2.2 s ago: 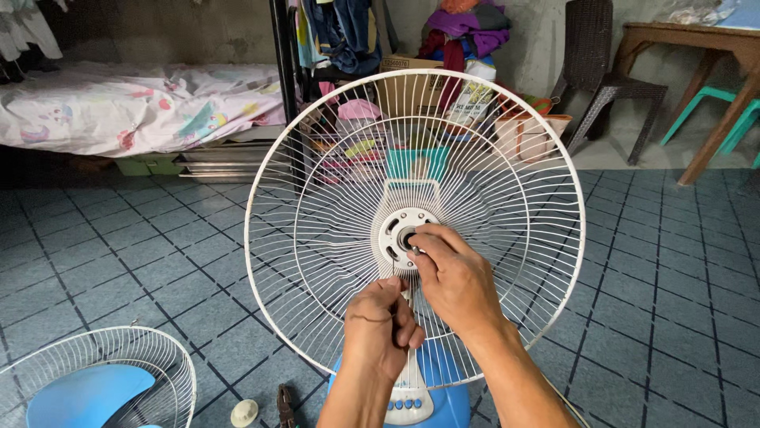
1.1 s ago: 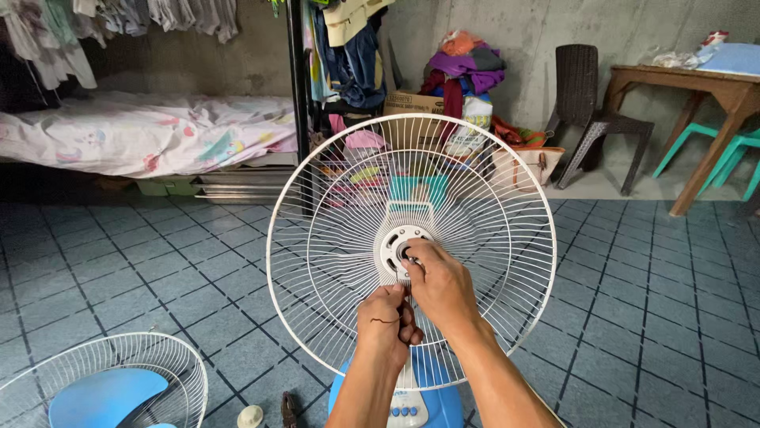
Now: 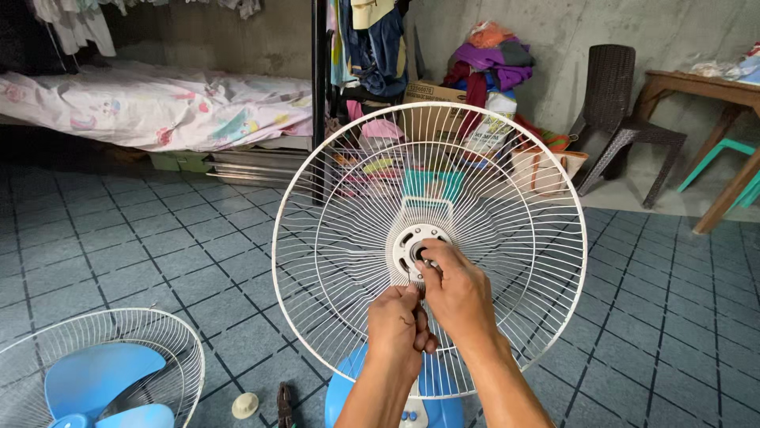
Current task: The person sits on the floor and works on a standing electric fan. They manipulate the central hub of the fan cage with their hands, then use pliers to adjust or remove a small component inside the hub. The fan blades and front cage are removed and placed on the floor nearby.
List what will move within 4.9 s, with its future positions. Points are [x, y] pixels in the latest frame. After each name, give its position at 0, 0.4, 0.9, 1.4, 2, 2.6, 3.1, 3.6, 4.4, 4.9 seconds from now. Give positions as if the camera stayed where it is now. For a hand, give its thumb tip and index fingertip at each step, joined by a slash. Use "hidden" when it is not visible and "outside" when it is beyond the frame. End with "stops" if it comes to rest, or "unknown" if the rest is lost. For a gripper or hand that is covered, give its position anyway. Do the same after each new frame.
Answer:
thin dark wire: [408, 288] [404, 283] [406, 283] [406, 281] [403, 279] [409, 294] [403, 317] [398, 311] [394, 304] [383, 288]
left hand: [411, 284]/[420, 296] [403, 282]/[413, 288] [405, 284]/[413, 291] [406, 281]/[416, 290] [405, 282]/[418, 283] [408, 296]/[416, 300] [401, 339]/[408, 351] [401, 326]/[410, 337] [409, 293]/[414, 300] [400, 284]/[400, 290]
right hand: [420, 262]/[425, 248] [420, 265]/[426, 251] [419, 265]/[424, 252] [419, 266]/[423, 252] [420, 266]/[424, 254] [421, 264]/[424, 253] [410, 304]/[411, 291] [396, 285]/[397, 279] [421, 275]/[425, 250] [426, 269]/[424, 253]

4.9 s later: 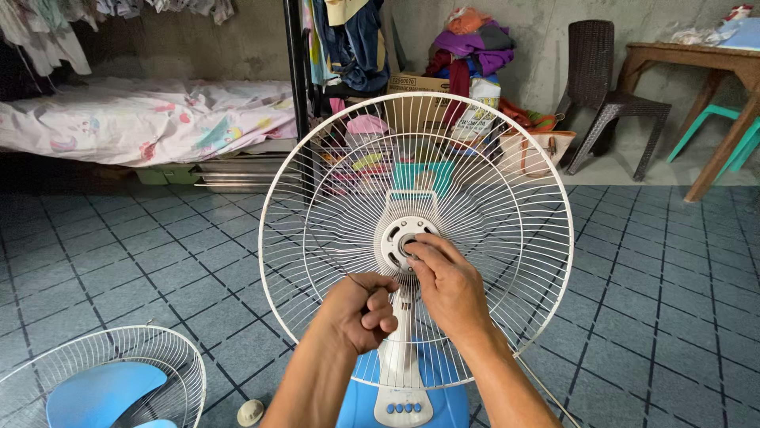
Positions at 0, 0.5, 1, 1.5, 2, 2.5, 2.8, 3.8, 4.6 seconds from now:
thin dark wire: [370, 284] [389, 268] [392, 270] [389, 264] [389, 262] [391, 265] [388, 264] [388, 266] [384, 259]
left hand: [388, 279]/[388, 285] [389, 273]/[394, 283] [391, 273]/[400, 285] [392, 272]/[401, 281] [393, 272]/[402, 278] [392, 280]/[399, 286] [387, 278]/[393, 280] [385, 276]/[389, 281] [374, 257]/[387, 271]
right hand: [410, 262]/[407, 246] [411, 263]/[408, 248] [403, 263]/[408, 242] [397, 233]/[394, 233] [394, 237]/[397, 234] [398, 241]/[397, 233] [400, 234]/[392, 232] [397, 261]/[391, 236] [395, 259]/[389, 247]

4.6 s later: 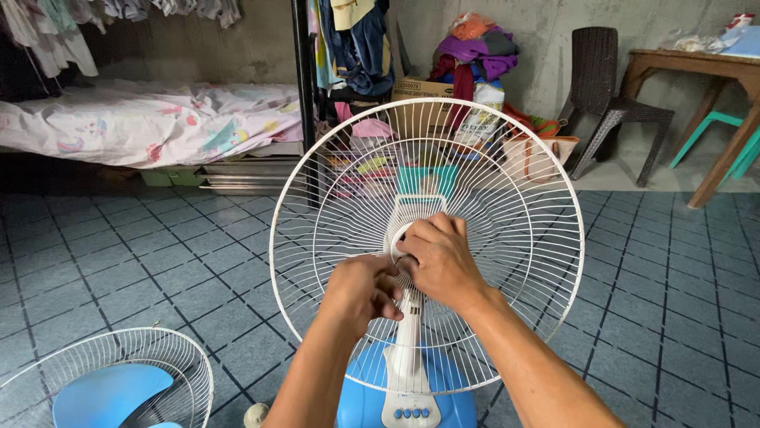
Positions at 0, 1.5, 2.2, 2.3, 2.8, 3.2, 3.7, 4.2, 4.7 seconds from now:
thin dark wire: [394, 262] [395, 240] [392, 264] [393, 265] [399, 271] [400, 273] [393, 262] [398, 246] [406, 245]
left hand: [384, 259]/[397, 274] [398, 233]/[398, 227] [387, 262]/[393, 267] [387, 265]/[390, 270] [395, 295]/[389, 283] [395, 300]/[402, 297] [391, 262]/[384, 271] [382, 233]/[383, 241] [405, 231]/[396, 236]
right hand: [405, 262]/[399, 250] [405, 269]/[403, 241] [414, 256]/[408, 252] [415, 256]/[410, 254] [410, 247]/[409, 247] [410, 233]/[411, 236] [405, 258]/[407, 242] [409, 256]/[404, 251] [408, 267]/[404, 256]

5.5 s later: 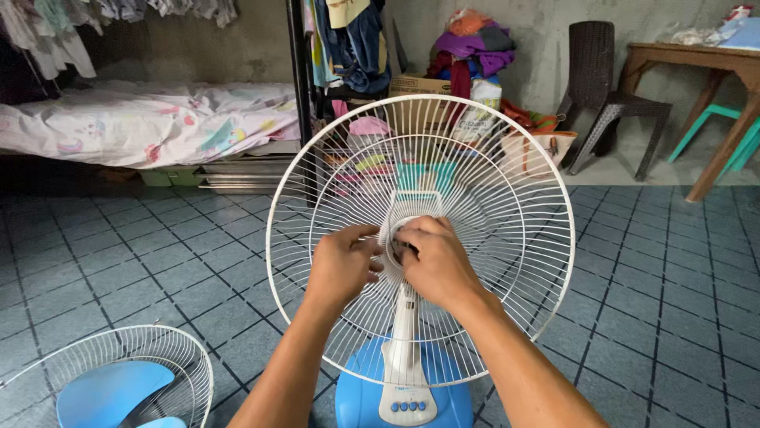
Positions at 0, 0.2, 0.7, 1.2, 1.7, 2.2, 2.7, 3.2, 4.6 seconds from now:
green-handled pliers: hidden hidden outside [278, 395] [313, 325] [338, 313] [359, 301] [347, 309] [352, 288]
left hand: [372, 242]/[377, 230] [367, 281]/[371, 270] [326, 396]/[309, 388] [307, 399]/[289, 400] [335, 345]/[329, 348] [360, 333]/[352, 344] [375, 322]/[378, 321] [367, 326]/[336, 324] [362, 304]/[343, 303]
right hand: [406, 252]/[400, 236] [402, 260]/[401, 242] [345, 383]/[344, 364] [376, 314]/[382, 296] [380, 255]/[383, 238] [375, 263]/[374, 243] [385, 248]/[381, 241] stops

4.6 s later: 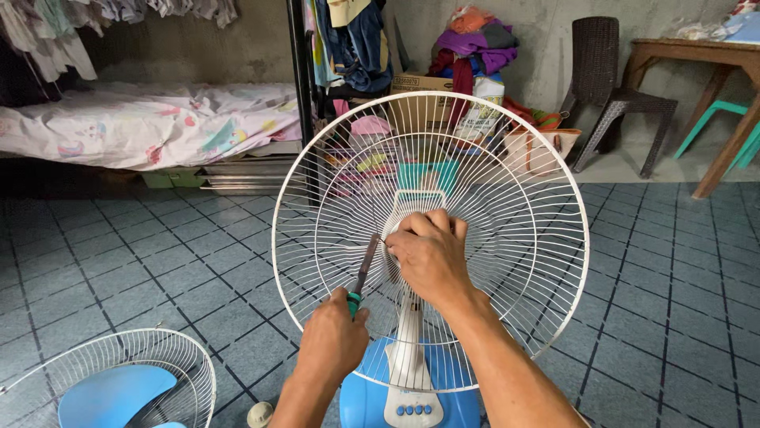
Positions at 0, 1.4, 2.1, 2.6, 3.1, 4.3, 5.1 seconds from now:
green-handled pliers: [356, 294] [362, 283] [366, 274] [367, 268] [366, 268] [367, 259] [325, 350]
left hand: [366, 309]/[347, 308] [370, 306]/[355, 291] [377, 293]/[358, 289] [375, 290]/[357, 284] [358, 294]/[344, 277] [352, 282]/[345, 256] [345, 353]/[333, 364]
right hand: [391, 247]/[388, 245] [389, 248]/[386, 248] [384, 223]/[387, 212] [368, 231]/[376, 234] [373, 230]/[380, 236] [377, 220]/[385, 227] [371, 333]/[372, 340]

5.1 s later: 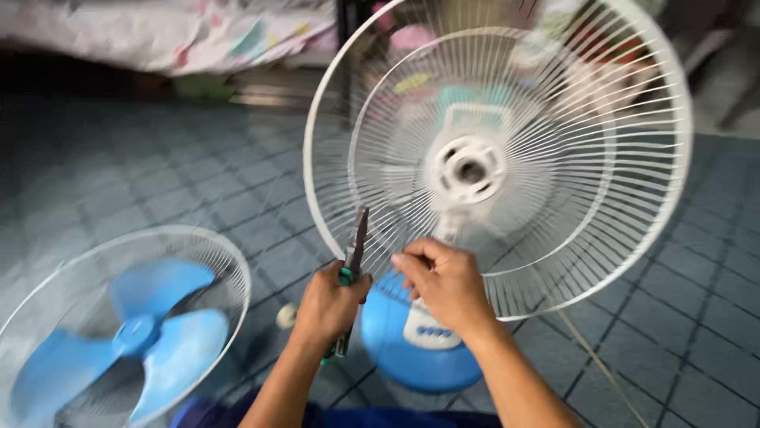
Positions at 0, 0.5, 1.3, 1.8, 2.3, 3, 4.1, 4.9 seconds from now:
green-handled pliers: [350, 271] [296, 343] [362, 294] [345, 295] [418, 243] [404, 255] [418, 244] [404, 245]
left hand: [370, 276]/[358, 285] [320, 340]/[313, 336] [380, 305]/[371, 310] [362, 304]/[357, 305] [436, 257]/[426, 249] [411, 294]/[411, 286] [429, 288]/[438, 262] [404, 284]/[417, 276]
right hand: [399, 259]/[399, 265] [334, 363]/[342, 365] [370, 320]/[366, 319] [366, 300]/[361, 289] [431, 220]/[430, 204] [449, 193]/[452, 163] [423, 257]/[430, 232] [448, 189]/[445, 166]

